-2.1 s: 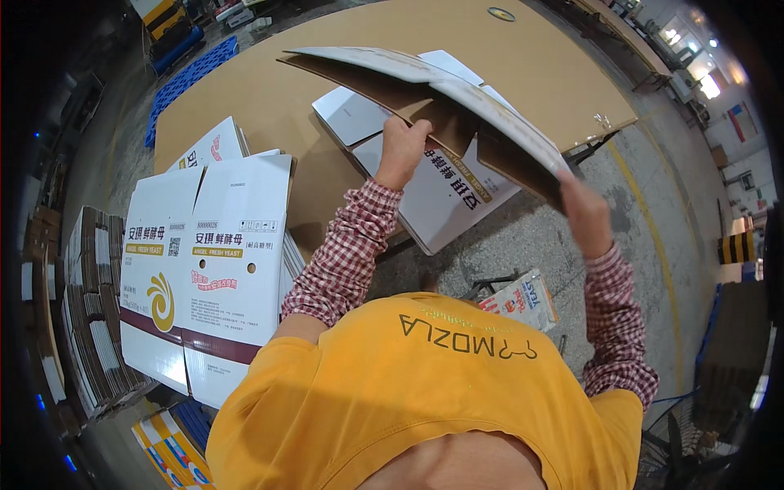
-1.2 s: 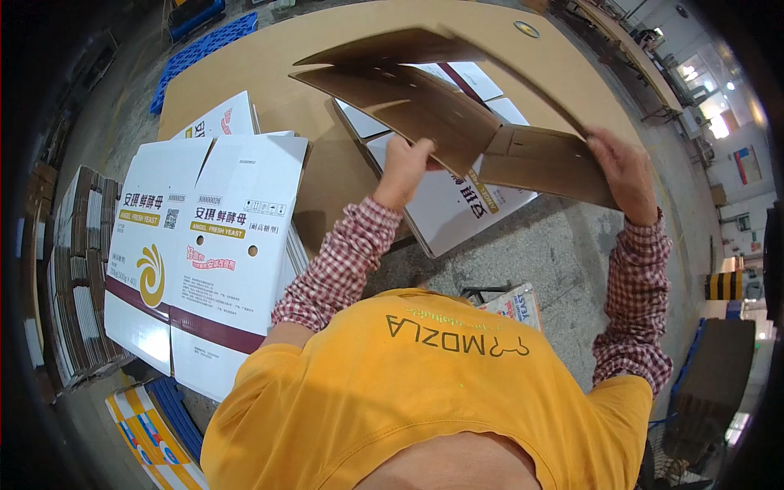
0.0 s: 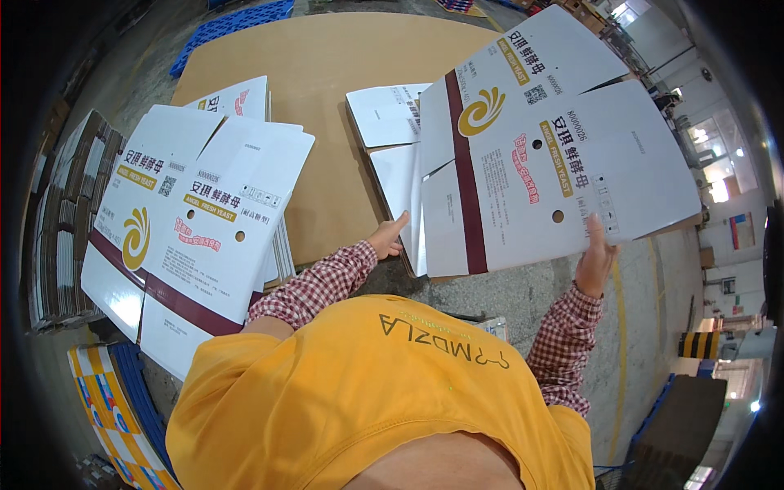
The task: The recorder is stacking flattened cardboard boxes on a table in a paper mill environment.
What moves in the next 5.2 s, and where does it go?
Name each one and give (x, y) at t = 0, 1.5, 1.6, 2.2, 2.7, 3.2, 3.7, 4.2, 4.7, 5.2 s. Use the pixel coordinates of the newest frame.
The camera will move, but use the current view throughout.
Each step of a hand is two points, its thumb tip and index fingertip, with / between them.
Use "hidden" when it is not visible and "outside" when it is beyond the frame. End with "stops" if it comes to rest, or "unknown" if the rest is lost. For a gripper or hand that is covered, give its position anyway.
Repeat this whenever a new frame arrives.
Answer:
white printed flattened yeast box: (539, 153) (164, 274) (165, 271) (158, 240) stops
white printed flattened yeast box: (394, 153) (394, 153) (482, 186) (470, 200) (469, 221) (473, 204) (473, 204) (475, 200) (482, 191) (537, 162)
left hand: (407, 216)/(406, 229) (157, 395)/(163, 404) (147, 393)/(137, 400) (403, 281)/(398, 261) (404, 256)/(404, 256) (410, 224)/(423, 233) (425, 224)/(428, 225) (430, 240)/(430, 238) (457, 224)/(465, 216) (491, 186)/(482, 197)
right hand: (594, 216)/(597, 204) (353, 254)/(354, 254) (412, 251)/(419, 229) (442, 313)/(452, 282) (456, 337)/(461, 307) (483, 329)/(483, 301) (479, 313)/(498, 285) (503, 309)/(513, 285) (514, 301)/(522, 281) (662, 205)/(659, 204)

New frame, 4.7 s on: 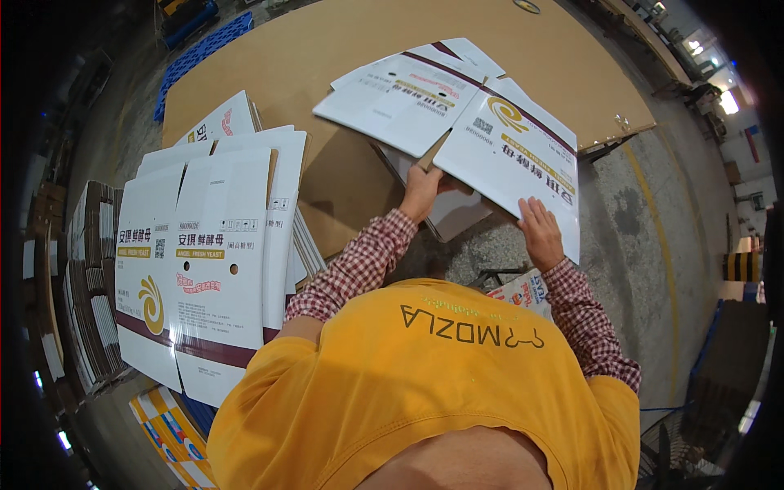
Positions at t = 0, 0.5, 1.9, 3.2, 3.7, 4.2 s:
white printed flattened yeast box: (466, 129) (503, 88) (463, 116) (156, 27) (168, 295) (180, 306)
left hand: (446, 164)/(452, 155) (457, 120)/(454, 133) (394, 108)/(404, 110) unknown
right hand: (521, 223)/(524, 202) (629, 94)/(629, 95) (574, 215)/(569, 209) (256, 44)/(249, 25) (236, 234)/(230, 235) (235, 255)/(230, 251)

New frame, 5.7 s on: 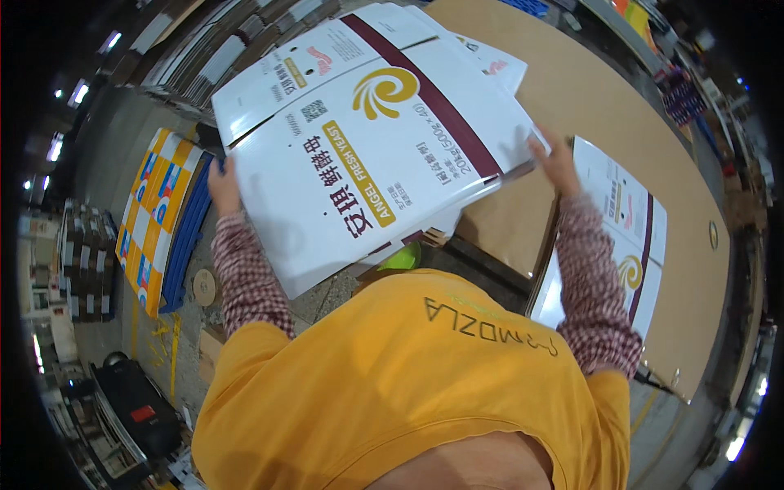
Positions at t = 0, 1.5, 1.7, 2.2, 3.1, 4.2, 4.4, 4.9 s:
stack of flattened white yeast boxes: (368, 141) (372, 132) (374, 134) (373, 133) outside (362, 110) (364, 114) (365, 123)
left hand: (243, 151)/(236, 148) (235, 177)/(258, 180) (234, 188)/(260, 182) (224, 186)/(255, 180) (188, 119)/(193, 106) (242, 143)/(258, 145) stops
right hand: (530, 144)/(535, 128) (508, 88)/(484, 108) (513, 100)/(490, 113) (519, 87)/(490, 98) (534, 45)/(519, 36) (461, 62)/(457, 72) (458, 66)/(455, 76) (461, 61)/(467, 72)

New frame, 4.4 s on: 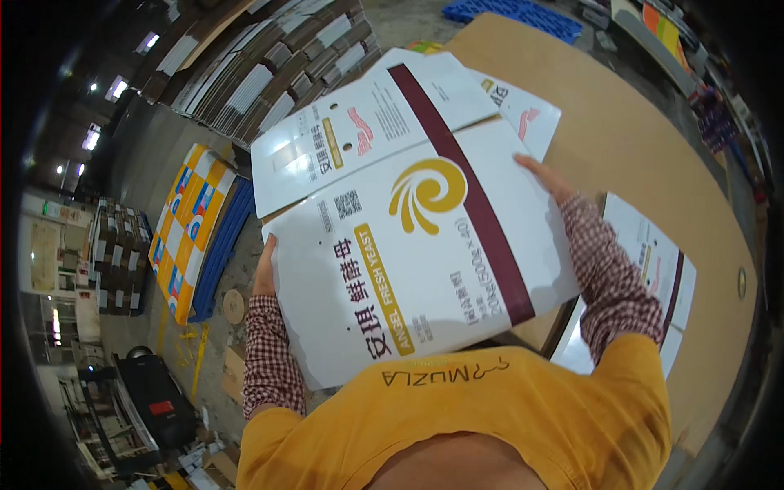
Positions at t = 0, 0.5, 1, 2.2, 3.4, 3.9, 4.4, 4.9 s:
stack of flattened white yeast boxes: (404, 208) (404, 218) (398, 226) (403, 243) (403, 232) (415, 229) stops
white printed flattened yeast box: (637, 294) (637, 294) (637, 294) (637, 294) (637, 294) (637, 294) (629, 372) (629, 376)
left hand: (275, 232)/(294, 231) (271, 230)/(292, 229) (247, 235)/(256, 239) (421, 320)/(418, 295) (415, 323)/(408, 297) (506, 369)/(510, 344) (542, 368)/(535, 368) (547, 360)/(539, 363)
right hand: (517, 156)/(512, 159) (522, 156)/(527, 159) (595, 257)/(570, 238) (558, 336)/(563, 326) (556, 339)/(560, 333) (601, 397)/(610, 397) (574, 395)/(592, 392) (565, 397)/(585, 392)

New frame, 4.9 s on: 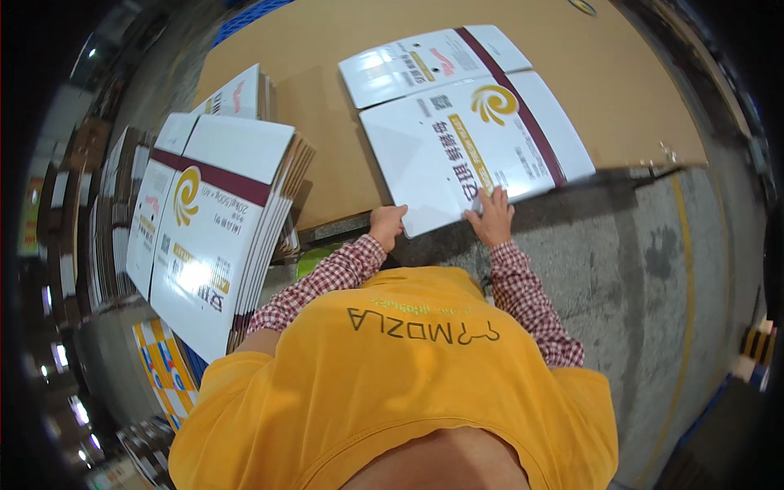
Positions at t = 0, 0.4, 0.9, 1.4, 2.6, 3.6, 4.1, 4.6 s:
white printed flattened yeast box: (466, 129) (465, 124) (470, 106) (478, 102) (535, 92) (601, 72) (541, 83) (241, 135)
left hand: (406, 206)/(404, 215) (418, 198)/(410, 194) (445, 201)/(437, 197) (387, 83)/(398, 84) (460, 83)/(451, 93) (492, 153)/(479, 141) (453, 116)/(464, 122) (57, 226)/(39, 225)
right hand: (469, 215)/(484, 193) (407, 176)/(423, 151) (411, 141)/(418, 127) (484, 163)/(477, 138) (623, 114)/(620, 88) (710, 233)/(707, 219) (746, 348)/(756, 320) outside

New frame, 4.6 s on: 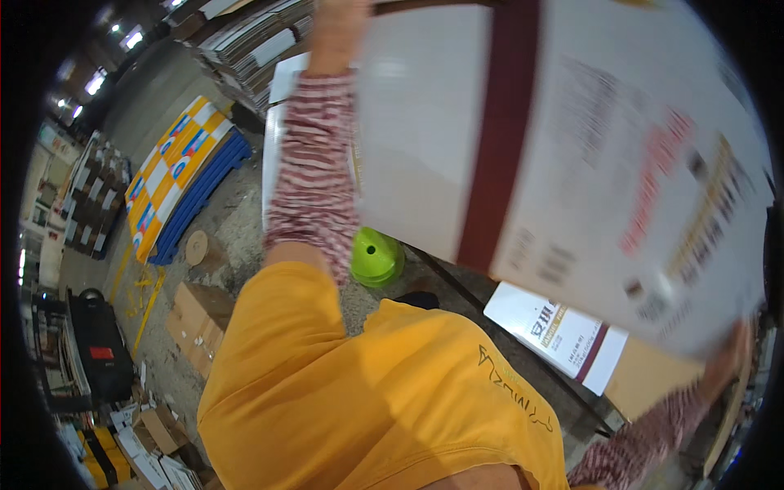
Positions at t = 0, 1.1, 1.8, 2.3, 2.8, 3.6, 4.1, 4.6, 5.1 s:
white printed flattened yeast box: (551, 165) (366, 135) stops
white printed flattened yeast box: (557, 328) (568, 273) (581, 283) (581, 272) (581, 270) (590, 278) (627, 314) (606, 292) (628, 299)
left hand: outside (487, 271)/(483, 263) (507, 276)/(504, 261) (518, 298)/(523, 283) (530, 279)/(535, 257) (566, 272)/(571, 267) (567, 295)/(571, 290) (572, 283)/(575, 279) (614, 283)/(623, 276)
right hand: (737, 320)/(736, 306) (524, 333)/(547, 347) (525, 334)/(542, 337) (502, 307)/(528, 294) (530, 323)/(545, 309) (567, 370)/(581, 358) (626, 405)/(640, 396) (578, 382)/(599, 374) (542, 377)/(564, 370)

